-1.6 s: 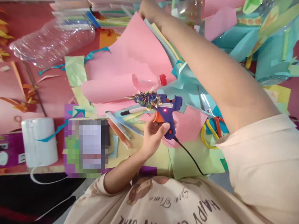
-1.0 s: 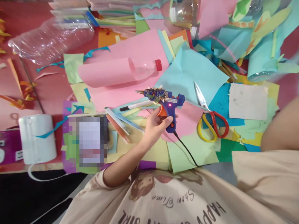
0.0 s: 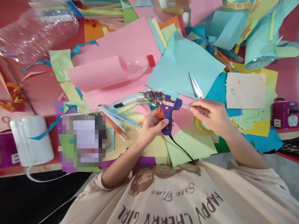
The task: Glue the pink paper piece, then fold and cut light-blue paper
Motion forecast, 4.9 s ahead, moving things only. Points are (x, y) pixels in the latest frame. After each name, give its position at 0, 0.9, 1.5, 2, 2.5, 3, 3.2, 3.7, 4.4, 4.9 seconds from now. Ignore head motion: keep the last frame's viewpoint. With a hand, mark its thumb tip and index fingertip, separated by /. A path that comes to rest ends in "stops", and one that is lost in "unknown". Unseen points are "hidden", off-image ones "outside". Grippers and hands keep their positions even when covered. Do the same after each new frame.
blue hot glue gun: (165, 106) (169, 109) (171, 109) (172, 110) (176, 107) (205, 107) (220, 103) (226, 99) (200, 102) (198, 103)
translucent glue stick: (194, 108) (198, 109) (200, 110) (201, 111) (212, 111) (240, 112) (265, 112) (283, 108) (246, 104) (244, 106)
small rounded pink paper piece: (181, 120) (181, 120) (181, 120) (181, 120) (181, 120) (181, 120) (181, 120) (173, 117) (175, 112) (176, 112)
left hand: (171, 120)/(167, 116) (175, 122)/(171, 119) (177, 123)/(171, 121) (178, 125)/(173, 123) (182, 120)/(177, 118) (187, 126)/(189, 124) (168, 115)/(164, 114) (167, 111)/(165, 111) (171, 108)/(168, 112) (171, 108)/(168, 111)
right hand: (191, 109)/(190, 111) (193, 110)/(195, 113) (193, 110)/(192, 113) (193, 110)/(191, 115) (193, 130)/(185, 129) (198, 111)/(193, 109) (211, 109)/(205, 113) (213, 105)/(208, 109) (188, 109)/(190, 115) (186, 109)/(190, 116)

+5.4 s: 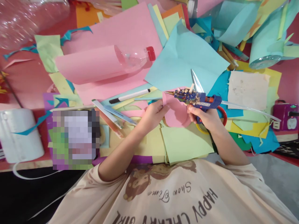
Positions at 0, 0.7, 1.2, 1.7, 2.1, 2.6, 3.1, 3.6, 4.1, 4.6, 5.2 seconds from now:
blue hot glue gun: (200, 101) (201, 100) (202, 99) (204, 99) (204, 98) (205, 98) (206, 98) (207, 97) stops
translucent glue stick: (249, 108) (250, 107) (252, 107) (253, 107) (253, 106) (254, 106) (255, 107) (255, 107) (256, 107) stops
left hand: (171, 106)/(165, 111) (172, 106)/(169, 106) unknown
right hand: (187, 108)/(191, 114) (189, 106)/(192, 112) (190, 105)/(194, 111) (191, 105)/(195, 111) (192, 105)/(195, 112) (192, 104)/(196, 112) (192, 104)/(196, 111) (193, 103)/(197, 110) (195, 102)/(196, 106) (195, 102)/(198, 108) (195, 101)/(198, 107)

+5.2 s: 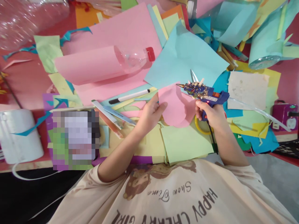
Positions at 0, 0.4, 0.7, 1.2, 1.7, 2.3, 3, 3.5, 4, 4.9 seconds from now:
blue hot glue gun: (208, 96) (212, 96) (210, 96) (211, 94) (215, 93) (213, 95) (213, 94) (230, 87) (235, 92) (235, 92)
translucent glue stick: (257, 109) (258, 108) (259, 109) (262, 109) (261, 107) (261, 108) (262, 107) (280, 95) (270, 97) (254, 102)
small rounded pink paper piece: (172, 105) (172, 104) (172, 104) (172, 103) (171, 102) (172, 103) (172, 103) (171, 102) (175, 108) (161, 103)
left hand: (169, 102)/(170, 93) (169, 102)/(170, 93) (169, 102)/(170, 94) (167, 102)/(170, 93) (168, 102)/(169, 92) (167, 102)/(169, 92) (168, 101)/(170, 92) (168, 101)/(169, 91) (174, 105)/(169, 109) (153, 95)/(152, 104)
right hand: (195, 101)/(198, 108) (198, 101)/(199, 106) (197, 101)/(202, 108) (198, 100)/(205, 108) (201, 100)/(202, 105) (198, 101)/(205, 108) (198, 101)/(200, 106) (224, 92)/(228, 92) (243, 95)/(250, 109) (169, 92)/(169, 96)

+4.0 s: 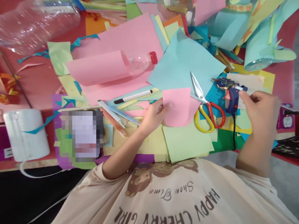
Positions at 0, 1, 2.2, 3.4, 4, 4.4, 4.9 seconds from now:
translucent glue stick: (264, 95) (251, 99) stops
small rounded pink paper piece: (177, 107) (163, 102) (173, 112) (173, 113) stops
thin light-blue paper strip: hidden hidden (173, 92) (171, 95) (171, 95) (172, 95) (176, 100)
left hand: (176, 104)/(171, 108) (156, 95)/(154, 103) (167, 106)/(171, 103) (166, 105)/(168, 105) (163, 100)/(159, 109) (163, 101)/(159, 108) (166, 103)/(166, 109)
right hand: (240, 94)/(247, 107) (171, 92)/(171, 96) (187, 95)/(188, 93) (187, 95)/(184, 96) (186, 96)/(184, 97) (187, 95)/(185, 97) (183, 101)/(187, 90)

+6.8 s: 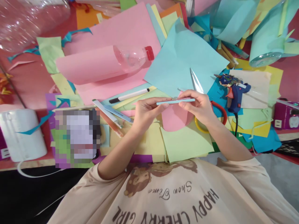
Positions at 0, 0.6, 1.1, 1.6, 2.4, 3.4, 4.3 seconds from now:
small rounded pink paper piece: (174, 116) (171, 119) (168, 116) (168, 116) (169, 118) (172, 115) (170, 118)
thin light-blue paper strip: (175, 101) (172, 105) (170, 101) (170, 98) (170, 102) (172, 99) (170, 101)
left hand: (170, 103)/(170, 100) (171, 107)/(173, 102) (169, 102)/(165, 88) (171, 101)/(167, 86) (172, 104)/(172, 101) (170, 102)/(170, 94) (169, 102)/(164, 83)
right hand: (178, 104)/(178, 102) (177, 107)/(177, 104) (176, 104)/(176, 102) (178, 101)/(180, 90) (176, 104)/(178, 103) (179, 101)/(179, 99) (176, 104)/(174, 98)

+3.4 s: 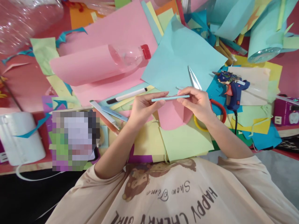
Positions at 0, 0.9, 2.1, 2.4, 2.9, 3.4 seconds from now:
small rounded pink paper piece: (171, 114) (168, 117) (167, 116) (168, 118) (168, 110) (159, 105)
thin light-blue paper strip: (171, 98) (168, 101) (168, 98) (168, 101) (163, 93) (157, 86)
pink paper piece with blue edge strip: (187, 115) (187, 115) (187, 115) (187, 115) (188, 105) (183, 110)
left hand: (168, 101)/(168, 93) (167, 101)/(162, 82) (169, 101)/(165, 89) (168, 101)/(165, 91) (162, 101)/(159, 88) (151, 97)/(153, 82)
right hand: (177, 99)/(177, 98) (175, 103)/(172, 97) (176, 101)/(181, 82) (175, 104)/(181, 86) (198, 79)/(194, 86) (184, 95)/(184, 96)

